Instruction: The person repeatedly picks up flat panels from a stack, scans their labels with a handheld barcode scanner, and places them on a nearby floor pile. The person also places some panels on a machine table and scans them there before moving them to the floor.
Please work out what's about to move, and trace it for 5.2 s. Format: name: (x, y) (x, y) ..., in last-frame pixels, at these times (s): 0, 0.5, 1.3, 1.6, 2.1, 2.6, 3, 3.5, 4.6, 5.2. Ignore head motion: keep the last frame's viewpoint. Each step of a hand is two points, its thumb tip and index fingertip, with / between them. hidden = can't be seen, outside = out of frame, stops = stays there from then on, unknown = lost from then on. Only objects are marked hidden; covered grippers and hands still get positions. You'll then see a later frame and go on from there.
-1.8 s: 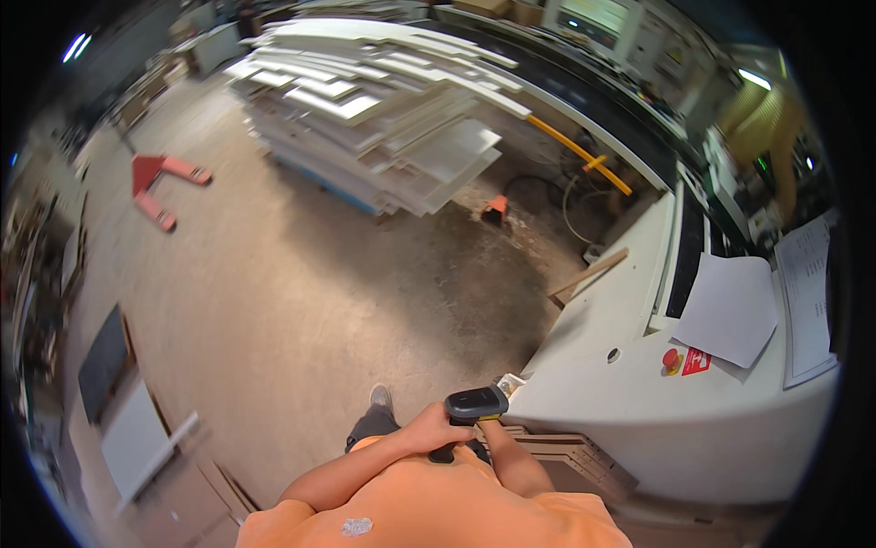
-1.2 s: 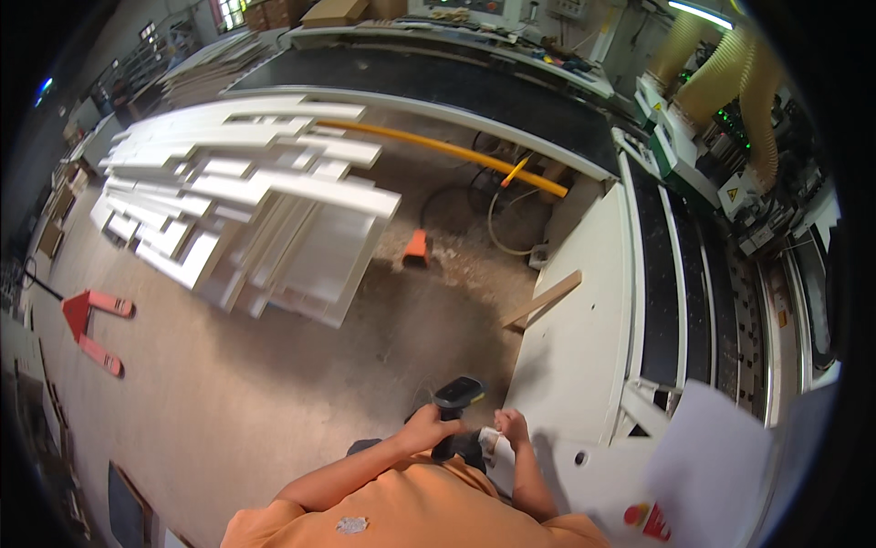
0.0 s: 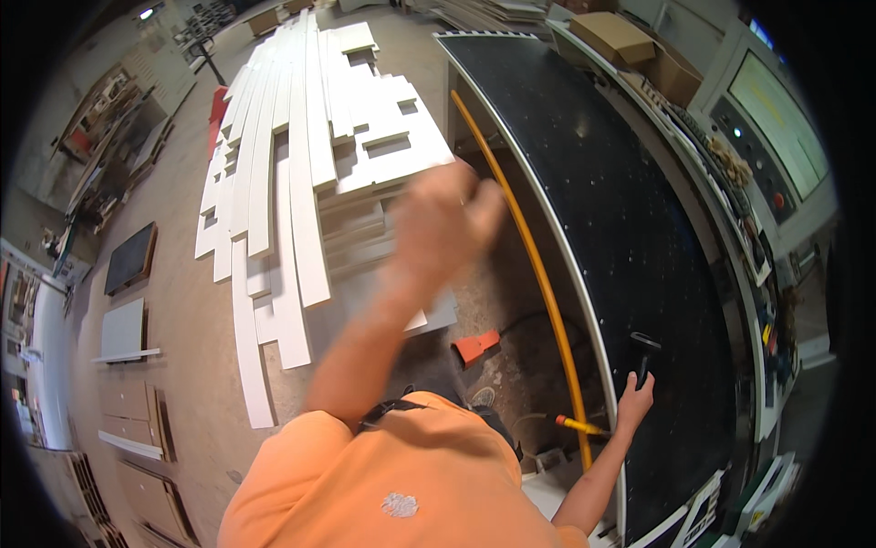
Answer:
black handheld barcode scanner: (643, 356) (651, 320) (651, 320) (651, 320) (652, 318) (653, 315) (645, 302) (644, 304) (640, 309) (631, 305)
medium-length narrow white panel: hidden hidden (444, 159) (545, 247) (653, 298) (670, 273) (668, 256) (668, 256) (668, 256) (648, 259)
long narrow white panel: hidden (299, 169) (423, 169) (522, 257) (633, 307) (655, 278) (646, 254) stops
left hand: (486, 194)/(466, 188) (331, 154)/(304, 162) (405, 120)/(413, 139) (504, 167)/(507, 176) (645, 275)/(639, 284) (648, 341)/(622, 339) (634, 327)/(614, 328) (634, 328)/(614, 326) (639, 331)/(613, 327) (631, 322)/(611, 321)
right hand: (634, 374)/(646, 372) (519, 249)/(550, 218) (506, 255)/(514, 195) (611, 469)/(644, 427) (643, 455)/(679, 433) (678, 433)/(703, 408) (687, 380)/(706, 361) unknown

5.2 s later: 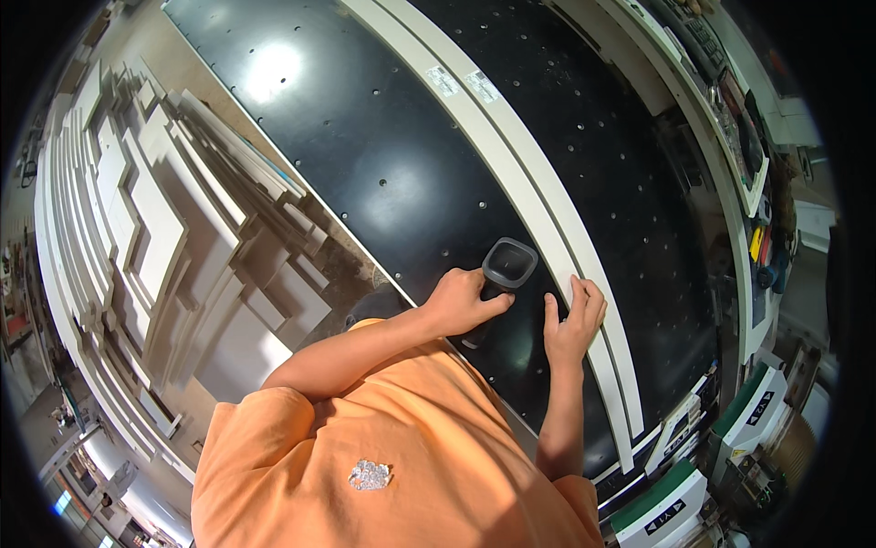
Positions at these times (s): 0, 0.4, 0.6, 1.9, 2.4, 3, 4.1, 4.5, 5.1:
black handheld barcode scanner: (504, 273) (507, 273) (503, 266) (453, 230) (453, 230) (453, 230) (422, 134) (422, 122) (415, 206)
medium-length narrow white panel: (535, 160) (534, 158) (536, 158) (538, 184) (538, 184) (538, 184) (540, 202) (539, 201) (550, 214)
left hand: (509, 299)/(484, 292) (513, 302)/(492, 287) (509, 294)/(490, 279) (380, 191)/(374, 205) (375, 181)/(363, 198) (378, 181)/(365, 198) (428, 164)/(406, 147) (429, 151)/(405, 139) (419, 213)/(417, 215)
right hand: (553, 298)/(574, 281) (551, 292)/(579, 275) (550, 292)/(577, 279) (719, 129)/(735, 120) (722, 131)/(734, 121) (726, 128)/(739, 122) (570, 287)/(589, 272) (569, 287)/(589, 272) (567, 278)/(588, 261)

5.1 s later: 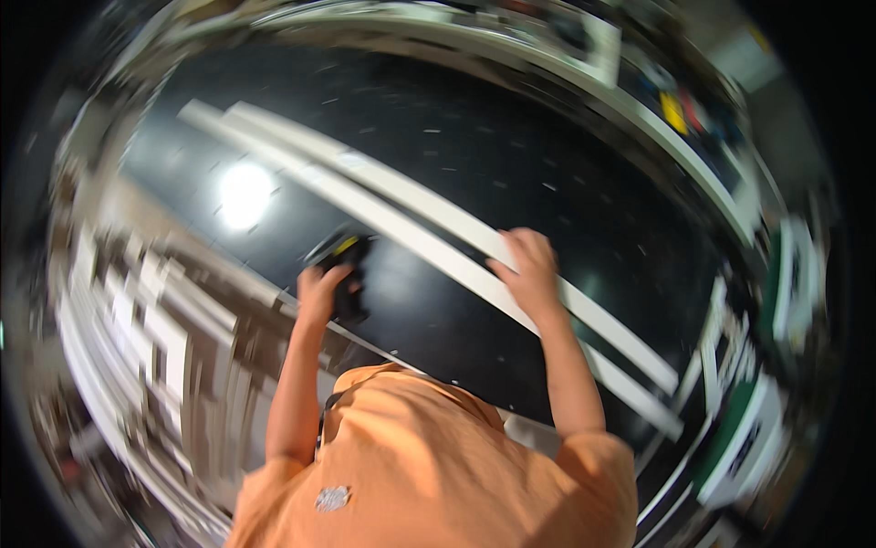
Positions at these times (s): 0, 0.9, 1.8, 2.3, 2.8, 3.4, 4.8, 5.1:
black handheld barcode scanner: (342, 263) (288, 246) (290, 243) (362, 242) (365, 248) (351, 277) (347, 363) (317, 345)
medium-length narrow white panel: (445, 215) (510, 255) (535, 252) (446, 178) (415, 139) (339, 174) (399, 60) (543, 179)
long narrow white panel: (424, 245) (424, 245) (424, 245) (356, 215) (327, 201) (324, 220) (348, 260) (348, 260)
left hand: (340, 266)/(343, 269) (286, 234)/(297, 243) (299, 240)/(312, 242) (368, 246)/(375, 254) (367, 264)/(373, 267) (354, 302)/(364, 283) (339, 385)/(343, 361) (310, 368)/(308, 343)
right hand: (495, 263)/(505, 237) (457, 236)/(470, 221) (477, 216)/(494, 204) (446, 353)/(443, 325) (517, 218)/(542, 185) (457, 326)/(465, 290) (319, 181)/(333, 162) (501, 209)/(493, 199)

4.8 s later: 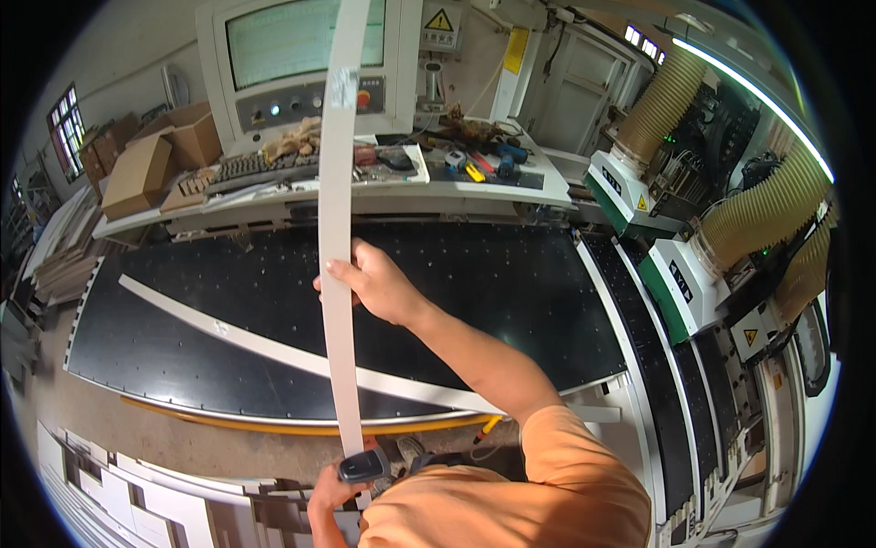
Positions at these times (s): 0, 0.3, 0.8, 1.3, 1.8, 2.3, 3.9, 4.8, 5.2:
black handheld barcode scanner: (364, 470) (332, 464) (252, 421) (278, 419) (259, 422) (266, 425) (319, 391) hidden hidden
medium-length narrow white panel: (335, 205) (424, 238) (401, 292) (420, 269) (442, 221) (412, 220) hidden hidden hidden
long narrow white panel: (312, 363) (312, 363) (312, 363) (312, 363) (312, 363) (312, 363) (314, 366) outside hidden
left hand: (369, 484)/(360, 467) (337, 480)/(324, 462) (260, 412)/(260, 411) (282, 414)/(289, 418) (256, 419)/(269, 424) (265, 421)/(276, 427) (330, 384)/(337, 391) unknown
right hand: (331, 260)/(328, 258) (414, 255)/(406, 259) (437, 279)/(432, 283) (405, 282)/(407, 262) (424, 229)/(423, 221) (430, 225)/(430, 217) (462, 415)/(463, 392) outside outside

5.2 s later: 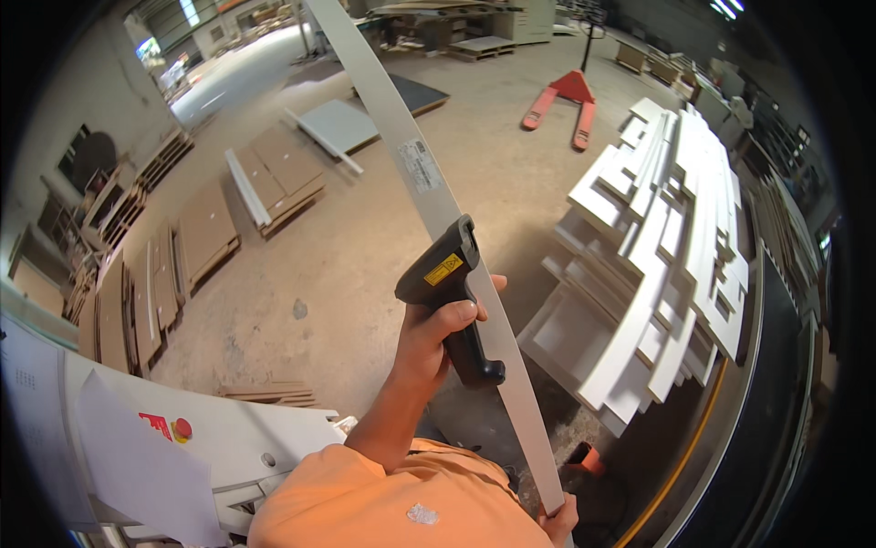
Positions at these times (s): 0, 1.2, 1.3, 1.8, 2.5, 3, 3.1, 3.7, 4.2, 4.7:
black handheld barcode scanner: (448, 285) (210, 200) (214, 202) (269, 189) (201, 269) (251, 218) (260, 219) (337, 273) (411, 395) (531, 421)
long narrow white panel: (443, 216) (236, 225) (238, 224) (284, 195) (254, 182) stops
left hand: (464, 306)/(476, 295) (218, 197)/(222, 202) (217, 197)/(221, 204) (272, 186)/(274, 192) (206, 264)/(206, 271) (252, 219)/(251, 224) (260, 221)/(259, 225) (328, 280)/(329, 278) (389, 389)/(396, 383) (513, 421)/(516, 413)
right hand: (543, 497)/(555, 494) (435, 303)/(449, 293) (433, 301)/(446, 292) (303, 222)/(312, 213) (265, 202)/(269, 200) (318, 214)/(327, 214) (345, 223)/(353, 228) (333, 393)/(330, 395) (486, 471)/(489, 472) (715, 388)/(721, 389)

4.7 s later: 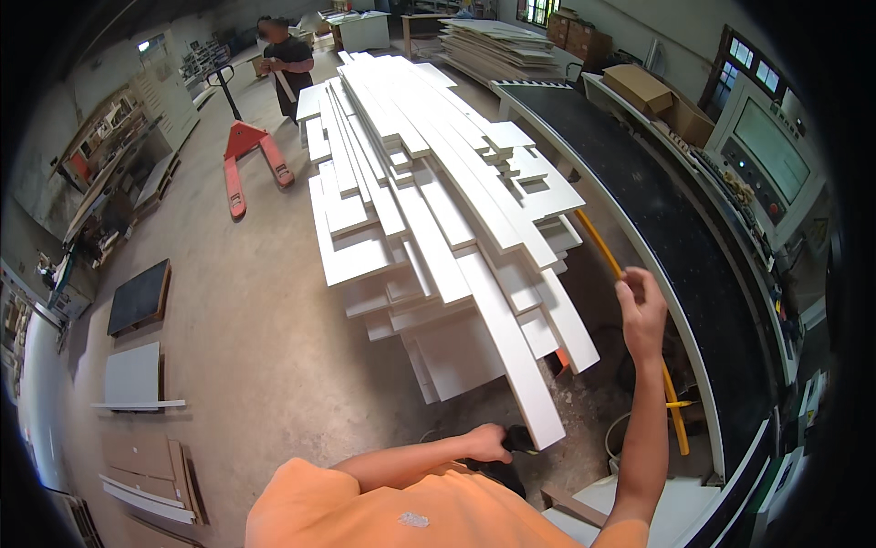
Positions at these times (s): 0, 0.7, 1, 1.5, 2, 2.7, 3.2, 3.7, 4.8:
black handheld barcode scanner: (516, 440) (514, 420) (514, 414) (610, 393) (683, 338) (673, 287) (673, 285) (689, 298) (669, 294)
medium-length narrow white panel: hidden hidden hidden hidden hidden (745, 272) (727, 290) (713, 288) (709, 331)
short narrow white panel: hidden (443, 103) (557, 178) (647, 299) (682, 299) (681, 319) (679, 309) (693, 307) (729, 328)
left hand: (508, 459)/(500, 447) (530, 418)/(511, 432) (524, 424)/(509, 430) (611, 414)/(610, 405) (683, 355)/(682, 348) (678, 297)/(672, 293) (678, 296)/(674, 291) (695, 311)/(692, 302) (674, 295)/(669, 303)
right hand: (623, 285)/(625, 275) (447, 148)/(454, 154) (627, 272)/(622, 252) (668, 356)/(681, 331) (697, 344)/(707, 320) (726, 318)/(733, 310) (727, 313)/(732, 306) (716, 345)/(725, 329) (728, 337)/(733, 330)

